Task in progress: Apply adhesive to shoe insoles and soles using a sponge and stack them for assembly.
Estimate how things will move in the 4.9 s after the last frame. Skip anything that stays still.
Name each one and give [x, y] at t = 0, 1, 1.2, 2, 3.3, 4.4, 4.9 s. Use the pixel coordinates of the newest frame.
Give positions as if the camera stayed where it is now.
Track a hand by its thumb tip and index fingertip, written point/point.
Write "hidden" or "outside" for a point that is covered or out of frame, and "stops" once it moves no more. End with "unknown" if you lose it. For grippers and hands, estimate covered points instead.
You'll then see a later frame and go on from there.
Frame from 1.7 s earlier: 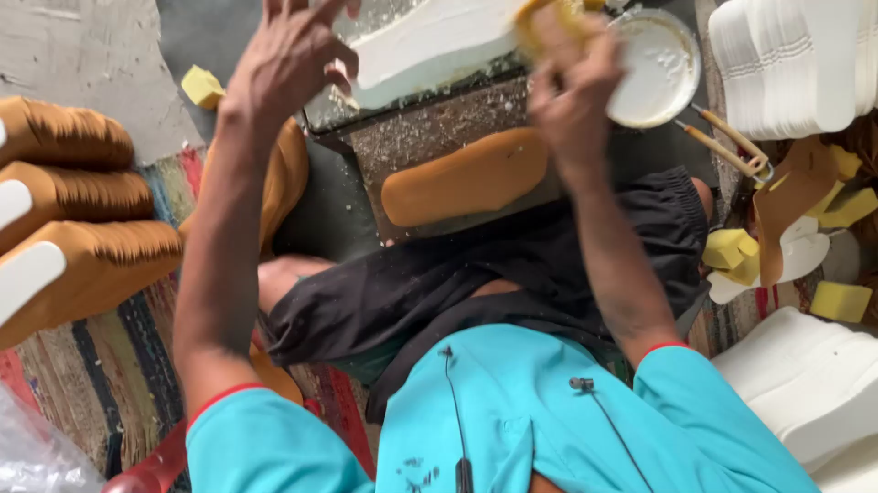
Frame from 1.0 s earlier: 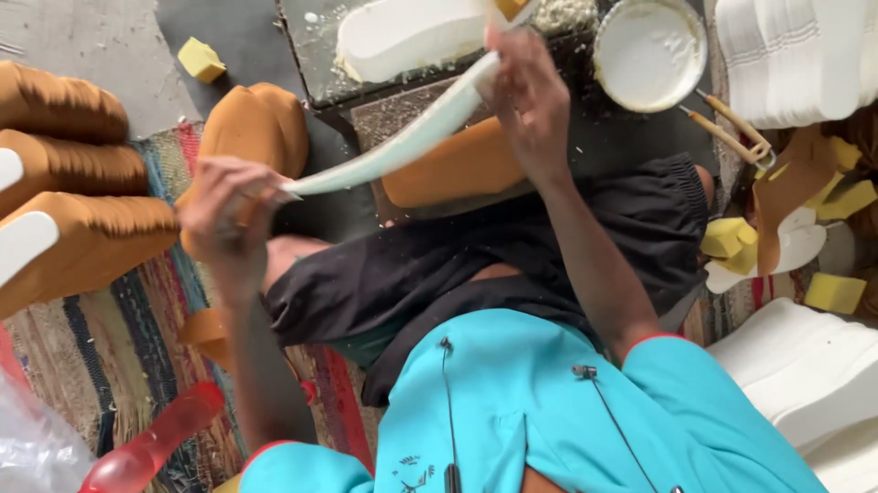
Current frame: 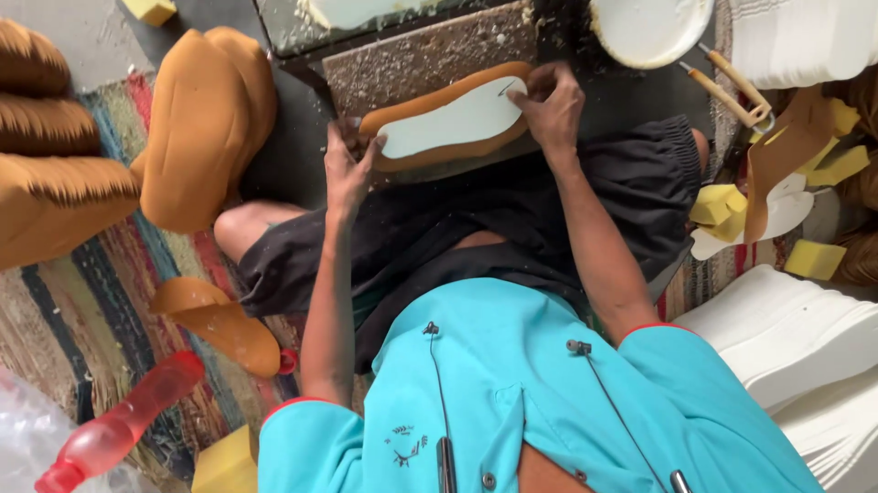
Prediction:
tan sole sheet: [192, 130] [192, 130] [192, 130] [471, 135] [456, 108] stops
left hand: [381, 137]/[357, 124] [335, 116]/[326, 79] [155, 57]/[124, 28] [393, 215]/[399, 175] [333, 20]/outside [318, 1]/outside unknown
right hand: [511, 92]/[534, 81] [547, 118]/[545, 105] [652, 112]/[639, 113] [554, 119]/[545, 105] outside unknown

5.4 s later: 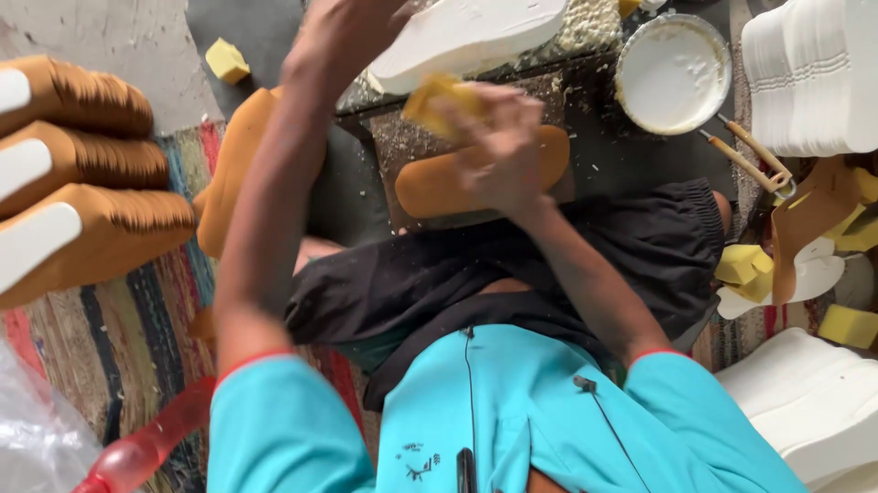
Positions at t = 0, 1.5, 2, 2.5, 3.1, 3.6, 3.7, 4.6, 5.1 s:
yellow glue sponge: [439, 107] hidden hidden hidden hidden [536, 69] [536, 69] hidden hidden
white foam insole: [466, 30] [491, 181] [475, 191] [472, 194] [478, 198] [478, 198] [478, 198] hidden hidden
tan sole sheet: [233, 171] [233, 171] [233, 171] [233, 171] [233, 171] [418, 296] [452, 276] [478, 168] [467, 171]
left hand: [391, 52]/[391, 26] [406, 201]/[378, 179] [413, 201]/[392, 192] [418, 204]/[394, 192] [261, 143]/[237, 133] [439, 261]/[429, 225] [437, 282]/[435, 235] [388, 199]/[382, 186] [386, 188]/[376, 175]
right hand: [455, 143]/[435, 101] [565, 146]/[581, 124] [537, 164]/[549, 156] [535, 206]/[482, 187] [544, 212]/[541, 199] [489, 252]/[494, 223] [513, 245]/[505, 232] [538, 152]/[546, 143] [532, 144]/[560, 133]

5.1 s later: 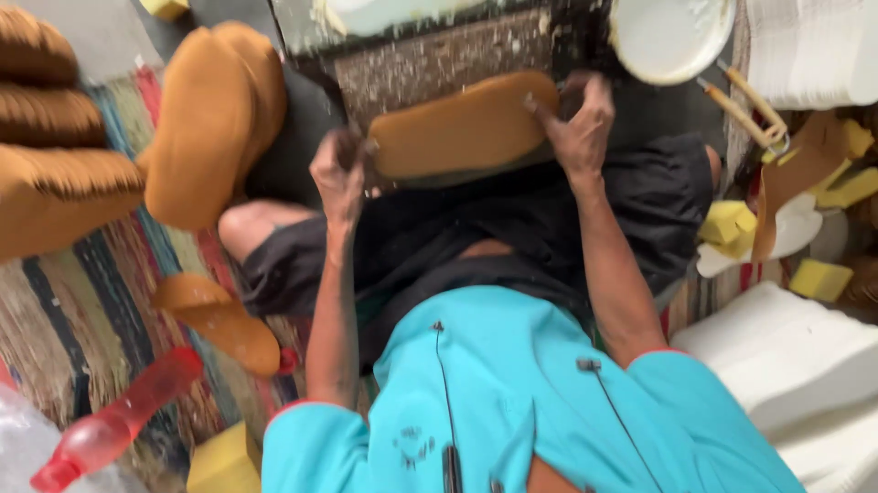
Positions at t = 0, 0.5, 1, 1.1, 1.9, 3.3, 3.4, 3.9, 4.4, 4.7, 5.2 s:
white foam insole: outside outside outside outside outside [372, 117] [402, 151] [492, 141] [474, 142] stops
tan sole sheet: [462, 126] [472, 149] stops
left hand: [368, 145]/[356, 130] [355, 48]/[333, 24] [344, 46]/[357, 25] [345, 42]/[361, 23] outside [233, 144]/[221, 128] [275, 186]/[264, 172] [399, 167]/[374, 142] [405, 155]/[383, 144] [408, 156]/[385, 140] [413, 173]/[431, 142]

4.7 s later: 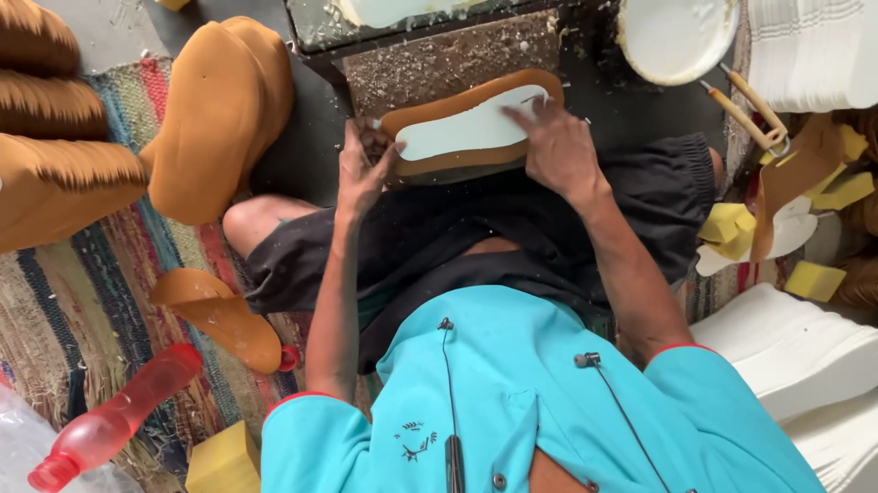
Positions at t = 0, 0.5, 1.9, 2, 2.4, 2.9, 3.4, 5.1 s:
yellow glue sponge: hidden hidden hidden hidden hidden outside outside [480, 29]
tan sole sheet: [203, 123] [203, 123] [493, 99] [485, 106] [467, 105] [473, 117] stops
left hand: [400, 141]/[376, 123] [405, 159]/[424, 127] [385, 129]/[380, 115] [379, 137]/[372, 119] [381, 133]/[363, 123] [375, 12]/outside [362, 7]/outside outside
right hand: [536, 134]/[507, 110] [526, 153]/[476, 123] [550, 76]/[558, 63] [544, 80]/[552, 67] [536, 74]/[562, 60] outside outside [491, 83]/[492, 17]

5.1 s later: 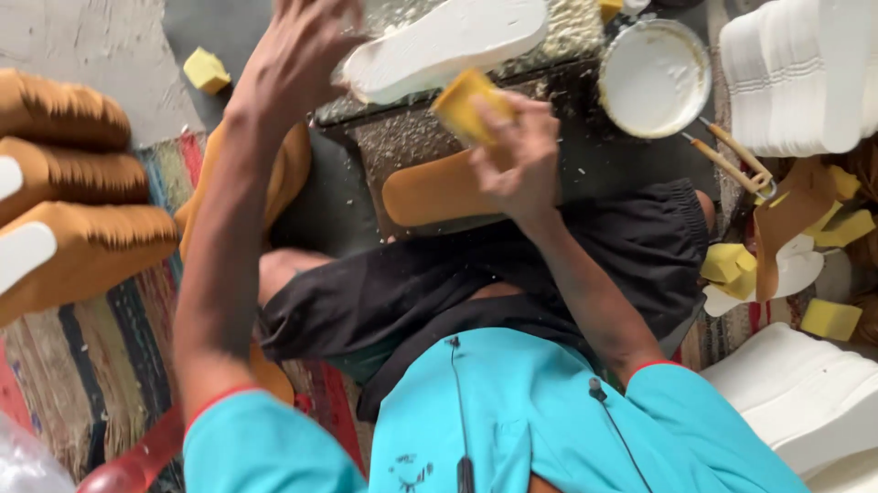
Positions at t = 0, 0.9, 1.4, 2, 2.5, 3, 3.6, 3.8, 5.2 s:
yellow glue sponge: [471, 107] [522, 27] hidden hidden hidden hidden hidden hidden hidden
white foam insole: [446, 44] [360, 129] [421, 206] [467, 178] [468, 180] [465, 181] [475, 182] [475, 182] hidden
tan sole sheet: [213, 171] [213, 171] [213, 171] [213, 171] [213, 171] [213, 171] [213, 171] [213, 171] [473, 164]
left hand: [360, 71]/[371, 27] [273, 114]/[271, 127] [338, 207]/[337, 209] [390, 200]/[362, 186] [407, 194]/[375, 182] [410, 194]/[379, 182] [215, 167]/[223, 168] [211, 151]/[195, 138] [388, 189]/[381, 176]
right hand: [483, 150]/[479, 98] [490, 88]/[499, 58] [497, 184]/[502, 158] [529, 148]/[546, 132] [528, 179]/[502, 157] [524, 202]/[470, 172] [465, 319]/[468, 311] [480, 329]/[475, 327] [541, 147]/[544, 135]

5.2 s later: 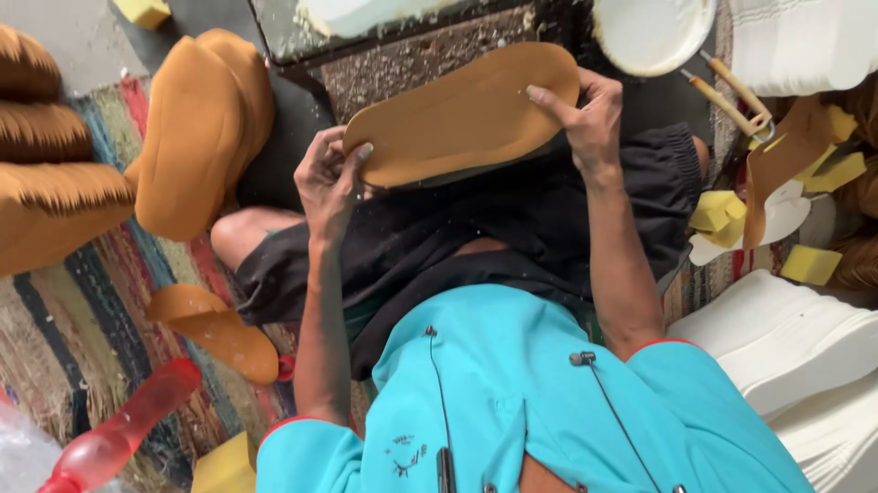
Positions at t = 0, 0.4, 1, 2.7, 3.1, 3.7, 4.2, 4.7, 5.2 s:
yellow glue sponge: hidden hidden outside outside [376, 59] outside outside hidden hidden
white foam insole: outside outside outside outside outside [347, 17] [449, 156] [461, 110] [453, 125]
tan sole sheet: [460, 115] [441, 116] [458, 127] stops
left hand: [363, 149]/[355, 134] [363, 144]/[350, 145] [337, 38]/outside unknown
right hand: [531, 93]/[534, 79] [509, 93]/[529, 84] outside outside [405, 112]/[386, 59] outside [527, 121]/[536, 97] [525, 80]/[553, 56] [519, 126]/[506, 107]

